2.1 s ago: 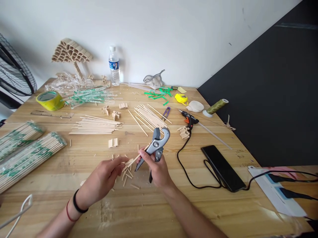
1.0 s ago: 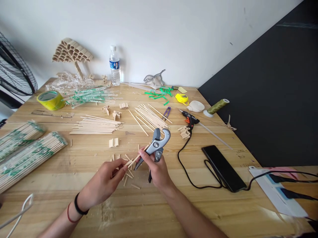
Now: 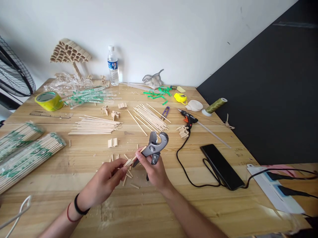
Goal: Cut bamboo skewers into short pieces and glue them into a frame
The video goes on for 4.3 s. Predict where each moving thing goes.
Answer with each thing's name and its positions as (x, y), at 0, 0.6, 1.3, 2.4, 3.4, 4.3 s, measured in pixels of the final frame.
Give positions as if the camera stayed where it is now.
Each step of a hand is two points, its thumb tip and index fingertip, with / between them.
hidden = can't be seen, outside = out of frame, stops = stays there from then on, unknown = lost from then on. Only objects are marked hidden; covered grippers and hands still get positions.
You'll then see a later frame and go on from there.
grey metal cutting pliers: (153, 149) (151, 149) (142, 162) (132, 166) (132, 162) (132, 165)
left hand: (129, 167)/(129, 176) (130, 166)/(126, 177) (123, 165)/(124, 173) (124, 172)/(121, 184) (124, 168)/(122, 178) (124, 169)/(121, 180)
right hand: (138, 152)/(136, 156) (137, 151)/(136, 159) (136, 163)/(133, 157) (141, 166)/(132, 158) (138, 164)/(139, 166) (140, 165)/(133, 158)

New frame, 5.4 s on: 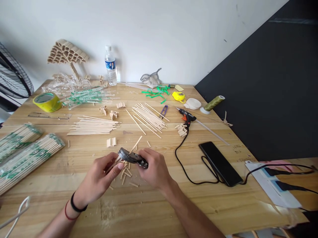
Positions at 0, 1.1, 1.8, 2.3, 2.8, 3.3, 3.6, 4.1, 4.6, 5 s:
grey metal cutting pliers: (132, 158) (123, 173) (122, 176) (123, 170) (131, 156) (148, 151) (149, 149) (147, 150) stops
small bunch of bamboo skewers: (118, 163) (108, 175) (104, 182) (103, 178) (112, 169) (112, 169) (114, 163) (115, 160) (120, 164) (120, 164)
left hand: (124, 162)/(119, 171) (116, 169)/(124, 165) (115, 168)/(119, 174) (116, 163)/(120, 168) (108, 152)/(113, 152) (120, 163)/(127, 164) (119, 159)/(119, 158) (120, 158)/(121, 156) (127, 165)/(128, 164) (125, 163)/(128, 164)
right hand: (138, 162)/(137, 162) (126, 176)/(124, 171) (122, 179)/(121, 178) (126, 173)/(125, 171) (131, 161)/(134, 165) (134, 156)/(132, 161) (135, 154)/(134, 161) (133, 156)/(135, 161) (132, 157)/(132, 161) (132, 157)/(131, 161)

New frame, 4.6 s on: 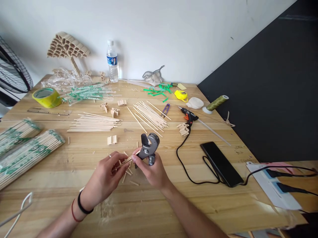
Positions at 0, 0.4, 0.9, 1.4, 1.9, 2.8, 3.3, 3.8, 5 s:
grey metal cutting pliers: (149, 148) (147, 149) (146, 153) (140, 157) (140, 158) (138, 158) (137, 158) (135, 158) (133, 158)
right hand: (133, 156)/(133, 160) (133, 156)/(132, 160) (136, 156)/(134, 156) (137, 159)/(135, 156) (136, 160)/(135, 156) stops

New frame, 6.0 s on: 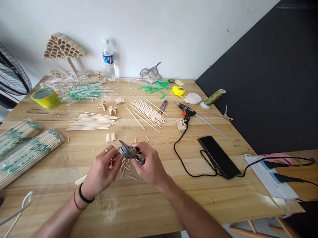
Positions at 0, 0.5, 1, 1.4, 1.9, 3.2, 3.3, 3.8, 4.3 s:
grey metal cutting pliers: (130, 153) (126, 155) (123, 158) (121, 159) (121, 160) (119, 162) (119, 162) (128, 151) (126, 154)
small bunch of bamboo skewers: (114, 161) (112, 163) (110, 165) (108, 167) (107, 167) (105, 170) (106, 170) (113, 161) (111, 160)
left hand: (121, 156)/(121, 162) (120, 157)/(119, 163) (121, 159)/(121, 160) (122, 160)/(125, 160) (121, 160)/(124, 161) (119, 162)/(124, 161) (120, 162)/(126, 162) (123, 158)/(125, 159) (117, 156)/(124, 160)
right hand: (134, 157)/(130, 151) (132, 159)/(129, 152) (132, 161)/(128, 152) (132, 162)/(128, 152) (131, 162)/(127, 152) (130, 163)/(126, 153) (129, 165)/(126, 154) (136, 156)/(131, 148) (135, 158)/(130, 149)

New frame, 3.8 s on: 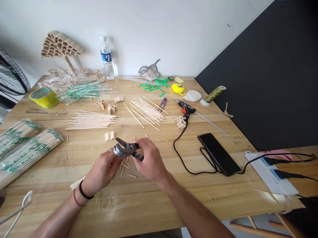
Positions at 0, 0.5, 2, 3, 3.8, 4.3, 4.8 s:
grey metal cutting pliers: (127, 149) (125, 152) (125, 157) (125, 157) (122, 158) stops
small bunch of bamboo skewers: (112, 160) (110, 159) (110, 163) (110, 164) (109, 165) stops
left hand: (122, 156)/(124, 158) (116, 155)/(123, 158) (116, 158)/(123, 157) (114, 158)/(120, 161) (118, 161)/(126, 157) (123, 161)/(129, 160) (123, 161)/(129, 159)
right hand: (135, 154)/(130, 146) (134, 157)/(128, 147) (132, 159)/(127, 152) stops

